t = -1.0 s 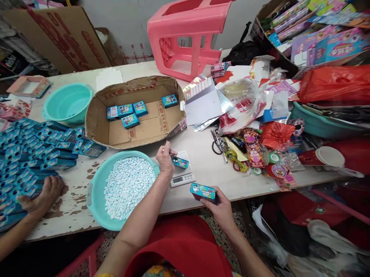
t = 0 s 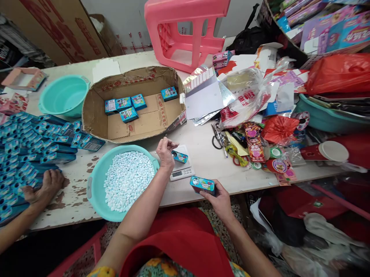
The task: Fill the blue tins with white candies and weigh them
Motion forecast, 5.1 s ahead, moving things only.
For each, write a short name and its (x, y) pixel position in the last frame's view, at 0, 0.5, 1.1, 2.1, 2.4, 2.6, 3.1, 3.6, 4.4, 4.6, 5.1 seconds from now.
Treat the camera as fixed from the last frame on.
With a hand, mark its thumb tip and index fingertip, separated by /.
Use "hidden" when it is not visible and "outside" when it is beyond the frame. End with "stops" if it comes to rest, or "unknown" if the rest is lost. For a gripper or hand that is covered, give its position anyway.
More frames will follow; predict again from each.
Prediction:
blue candy tin: (180, 157) (180, 157) (180, 157) (180, 157) (180, 157) (180, 157) (180, 158) (133, 147) (79, 167) (73, 168) (73, 168)
blue candy tin: (203, 185) (201, 186) (199, 183) (207, 181) (207, 181) (205, 181) (208, 185) (185, 160) (176, 157) (176, 157) (186, 165)
left hand: (166, 138)/(171, 143) (148, 150)/(148, 153) (135, 172)/(135, 172) (161, 157)/(161, 154) (142, 172)/(141, 170) (140, 174)/(140, 172) (170, 165)/(173, 154) (131, 151)/(125, 143) (82, 163)/(69, 158) (124, 153)/(120, 144) (175, 168)/(176, 159)
right hand: (201, 191)/(205, 185) (199, 192)/(203, 186) (195, 190)/(200, 183) (206, 187)/(210, 181) (205, 188)/(209, 182) (203, 189)/(207, 182) (206, 193)/(211, 180) (183, 167)/(187, 158) (194, 172)/(199, 165) (197, 172)/(200, 167) (181, 176)/(186, 162)

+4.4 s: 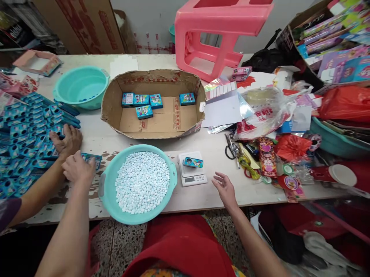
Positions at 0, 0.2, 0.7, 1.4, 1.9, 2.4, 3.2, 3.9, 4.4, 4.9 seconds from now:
blue candy tin: (193, 162) (193, 162) (205, 172) (168, 175) (99, 165) (91, 174) (80, 178) (80, 178) (80, 178) hidden
blue candy tin: (144, 112) (144, 112) (144, 112) (144, 112) (144, 112) (144, 112) (147, 112) (149, 117) (117, 149) (120, 157)
left hand: (97, 157)/(85, 151) (149, 153)/(145, 143) (198, 174)/(199, 165) (151, 181)/(153, 177) (85, 175)/(80, 165) (89, 173)/(79, 168) (143, 118)/(145, 110) (149, 125)/(144, 115) (118, 159)/(113, 149) (117, 171)/(115, 159)
right hand: (213, 180)/(216, 173) (215, 180)/(217, 175) (204, 183)/(207, 169) (162, 186)/(165, 175) (168, 151)/(168, 144) (172, 144)/(173, 141) (167, 157)/(165, 158) (164, 156)/(163, 157) unknown

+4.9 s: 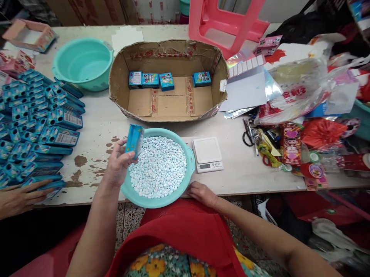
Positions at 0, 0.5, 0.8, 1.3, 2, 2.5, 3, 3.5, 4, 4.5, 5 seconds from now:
blue candy tin: (134, 142) (151, 161) (170, 174) (197, 170) (172, 166) (168, 167) (167, 168) (170, 168) (172, 166) (171, 167) (175, 164)
handful of white candies: hidden hidden hidden hidden (147, 162) (149, 159) (149, 161) (152, 164) (156, 160) hidden hidden
left hand: (135, 155)/(131, 142) (141, 175)/(151, 160) (163, 168)/(172, 168) (162, 153)/(155, 148) (146, 149)/(148, 152) (145, 142)/(148, 147) (146, 142)/(147, 147) (149, 142)/(151, 148) (153, 141)/(155, 147) (139, 141)/(145, 143) (165, 159)/(164, 161)
right hand: (191, 193)/(192, 196) (170, 163)/(173, 144) (173, 181)/(169, 161) (193, 172)/(198, 162) (168, 172)/(171, 162) (163, 172)/(164, 161) (162, 173)/(163, 162) (164, 173)/(165, 161) (166, 171)/(167, 160) (167, 172)/(170, 160) (171, 170)/(176, 159)

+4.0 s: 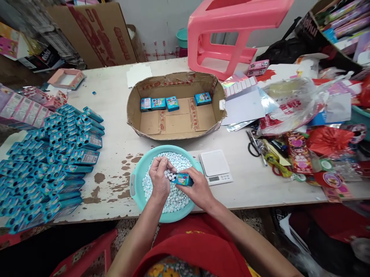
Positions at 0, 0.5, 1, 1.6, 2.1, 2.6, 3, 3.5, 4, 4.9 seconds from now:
blue candy tin: (183, 179) (183, 180) (186, 177) (176, 181) (178, 182) (180, 182) (180, 181) (186, 177) (218, 159) (217, 159)
blue candy tin: (172, 103) (172, 103) (172, 103) (172, 103) (172, 103) (172, 103) (172, 103) (172, 103) (175, 99) (196, 170)
handful of white candies: (170, 175) hidden hidden (159, 176) (164, 177) (169, 178) hidden hidden hidden hidden
left hand: (167, 158)/(168, 163) (155, 158)/(160, 160) (176, 172)/(175, 174) (156, 166)/(157, 169) (160, 163)/(161, 166) (166, 161)/(166, 165) (164, 160)/(166, 165) (161, 167)/(160, 163) (181, 104)/(171, 102) (189, 189)/(189, 167)
right hand: (179, 185)/(179, 174) (179, 185)/(182, 174) (183, 183)/(186, 173) (174, 189)/(174, 180) (175, 187)/(175, 178) (177, 186)/(176, 177) (175, 186)/(176, 177) (186, 185)/(189, 173) (221, 158)/(223, 152) (204, 181)/(196, 154)

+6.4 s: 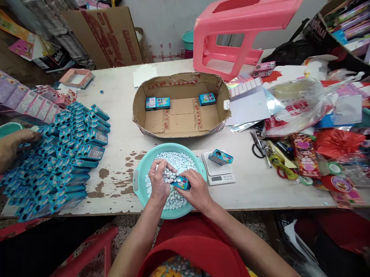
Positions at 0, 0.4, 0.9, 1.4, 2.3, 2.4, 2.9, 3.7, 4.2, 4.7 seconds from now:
blue candy tin: (181, 183) (183, 181) (183, 180) (181, 179) (186, 175) (186, 175) (179, 184) (182, 178) (179, 176) (235, 204)
left hand: (166, 161)/(167, 165) (166, 158)/(167, 165) (166, 158)/(169, 164) (167, 157)/(169, 163) (176, 177)/(174, 174) (177, 174)/(175, 175) (159, 165)/(161, 169) (164, 156)/(164, 159) (160, 154)/(164, 163) (170, 165)/(170, 171)
right hand: (177, 187)/(178, 177) (178, 184)/(180, 174) (177, 183)/(178, 174) (176, 184)/(176, 174) (183, 180)/(187, 170) (182, 180)/(186, 170) (173, 186)/(174, 177) (175, 181)/(177, 171) (175, 181)/(177, 171) (231, 210)/(232, 200)

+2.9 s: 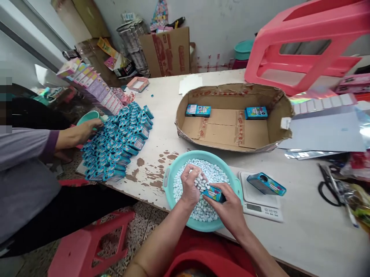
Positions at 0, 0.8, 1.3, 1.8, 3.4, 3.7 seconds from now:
blue candy tin: (213, 193) (217, 188) (214, 186) (280, 245) (232, 183) (277, 189)
left hand: (198, 168)/(199, 172) (205, 160)/(203, 163) (202, 157)/(202, 167) (203, 172)/(201, 177) (216, 152)/(217, 164) (212, 166)/(210, 164)
right hand: (205, 193)/(208, 184) (209, 188)/(213, 180) (209, 189)/(213, 180) (277, 250)/(280, 238) (231, 189)/(235, 178) (275, 189)/(283, 183)

